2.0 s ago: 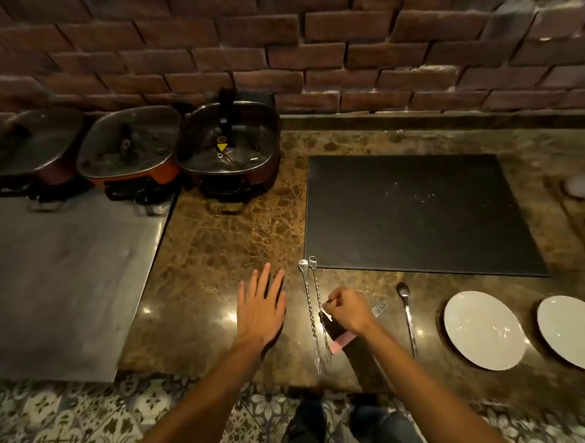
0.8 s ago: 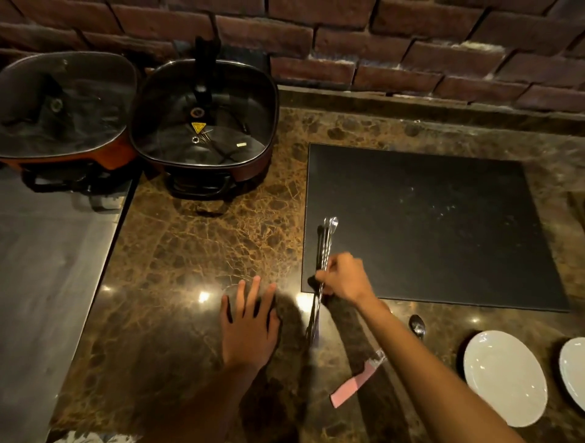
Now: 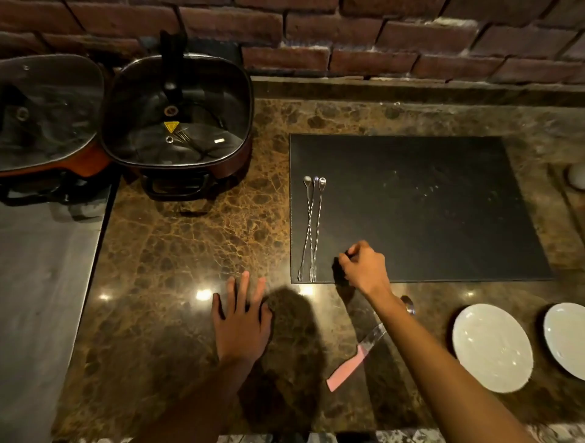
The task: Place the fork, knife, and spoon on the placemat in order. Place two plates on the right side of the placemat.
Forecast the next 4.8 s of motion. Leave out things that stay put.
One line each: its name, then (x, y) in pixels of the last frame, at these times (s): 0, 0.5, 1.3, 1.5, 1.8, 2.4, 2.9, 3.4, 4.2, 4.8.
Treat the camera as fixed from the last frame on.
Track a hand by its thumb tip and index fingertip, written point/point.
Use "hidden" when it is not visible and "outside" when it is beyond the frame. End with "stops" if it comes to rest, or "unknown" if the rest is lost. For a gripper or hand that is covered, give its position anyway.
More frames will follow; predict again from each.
pink-handled knife: (361, 352) (360, 355) (363, 226) (354, 221) stops
metal spoon: (414, 327) (414, 327) (414, 327) (414, 327) (414, 327) (410, 343) (399, 290) (391, 220) stops
left hand: (263, 306)/(259, 280) (265, 293)/(259, 268) (278, 278)/(274, 256) (278, 279)/(274, 255) (278, 279)/(274, 253) (276, 278)/(275, 253) (277, 278)/(274, 255) (276, 279)/(271, 255) (276, 278)/(273, 253) (343, 324)/(329, 304)
right hand: (342, 255)/(350, 258) (353, 353)/(361, 369) (360, 230)/(368, 232) (350, 226)/(359, 224) (377, 243)/(380, 245) (403, 338)/(410, 346) (392, 287)/(400, 294) (392, 213)/(396, 213) (436, 280)/(441, 286) (515, 326)/(516, 321)

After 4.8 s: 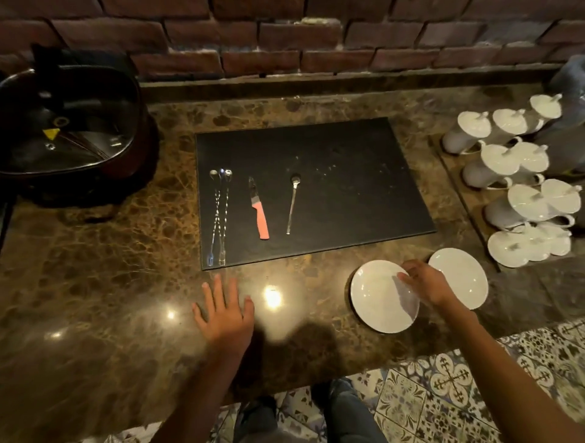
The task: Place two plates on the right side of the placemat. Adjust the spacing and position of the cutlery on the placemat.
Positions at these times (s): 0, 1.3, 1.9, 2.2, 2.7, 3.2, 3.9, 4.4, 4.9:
small white plate: (385, 296) (344, 152) stops
small white plate: (460, 278) (460, 278) (460, 278) (456, 283) (388, 221) (370, 206) stops
left hand: (247, 298)/(238, 284) (337, 287)/(322, 254) (336, 286)/(321, 253) (351, 292)/(323, 257) (355, 297)/(323, 261) (352, 295)/(322, 260) (280, 306)/(267, 289) (163, 267)/(159, 245) (164, 243)/(159, 223)
right hand: (397, 273)/(401, 270) (359, 171)/(357, 163) (417, 227)/(423, 232) (451, 254)/(446, 256) (415, 220)/(407, 219) (393, 209)/(391, 211) (357, 248)/(353, 248) (269, 262)/(263, 262) (217, 209)/(222, 212)

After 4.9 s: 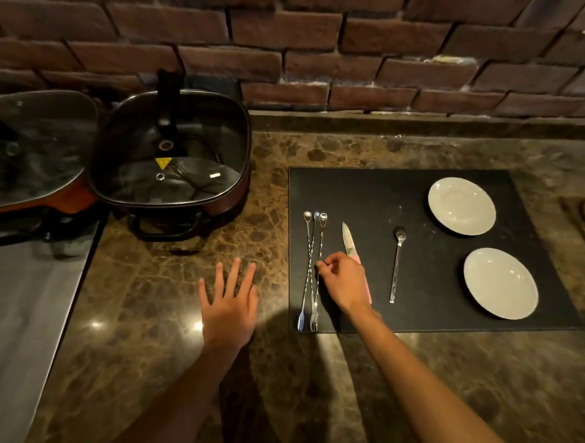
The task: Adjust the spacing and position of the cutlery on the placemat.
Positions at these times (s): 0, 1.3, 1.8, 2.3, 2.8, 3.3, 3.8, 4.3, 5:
twisted metal bar spoon with fork end: (309, 270) (309, 268) (309, 268) (321, 268) stops
twisted metal bar spoon with fork end: (319, 270) (347, 262) stops
right hand: (320, 264)/(323, 268) (307, 257)/(314, 261) (309, 261)/(309, 259) (321, 257)/(324, 256) (324, 257)/(325, 258) (304, 267)/(301, 258) (306, 266)/(300, 255) (321, 260)/(323, 255) (344, 254)/(342, 255)

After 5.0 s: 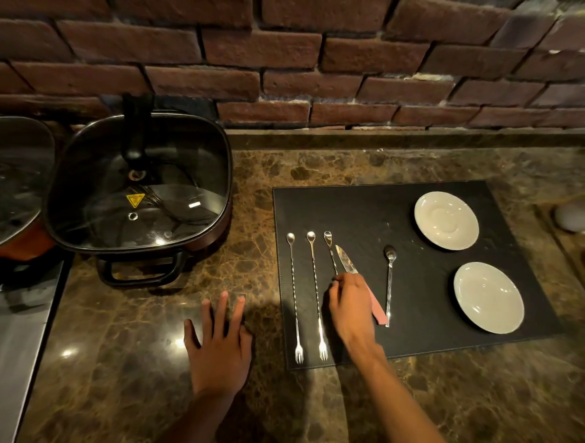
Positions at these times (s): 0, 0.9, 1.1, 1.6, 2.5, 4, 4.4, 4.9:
pink-handled knife: (361, 283) (378, 281) (381, 281) (368, 281) stops
metal spoon: (389, 285) (389, 285) (389, 285) (389, 285) (389, 285) (410, 275) (413, 276) (415, 278)
right hand: (337, 282)/(334, 282) (376, 291)/(382, 285) (377, 287)/(385, 288) (364, 288)/(371, 288) (344, 312)/(341, 307) (409, 282)/(416, 279) (417, 286)/(420, 282) (420, 287)/(426, 282)

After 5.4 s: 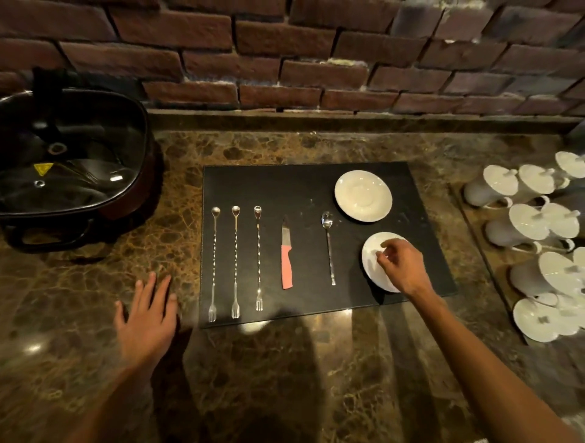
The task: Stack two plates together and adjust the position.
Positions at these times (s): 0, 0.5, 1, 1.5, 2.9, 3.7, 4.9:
small white plate: (363, 195) (363, 195) (363, 195) (363, 195) (363, 198) (388, 236) (392, 239)
small white plate: (389, 261) (386, 261) (387, 244) (373, 197) (363, 193) (387, 230) (392, 234)
left hand: (170, 296)/(164, 277) (307, 332)/(297, 307) (349, 324)/(338, 299) (344, 325)/(336, 299) (343, 325)/(335, 300) (346, 326)/(337, 300) (344, 324)/(337, 295)
right hand: (380, 252)/(384, 247) (417, 258)/(418, 257) (417, 250)/(414, 250) (399, 206)/(395, 213) (383, 211)/(380, 215) (411, 251)/(407, 253) (416, 244)/(414, 251)

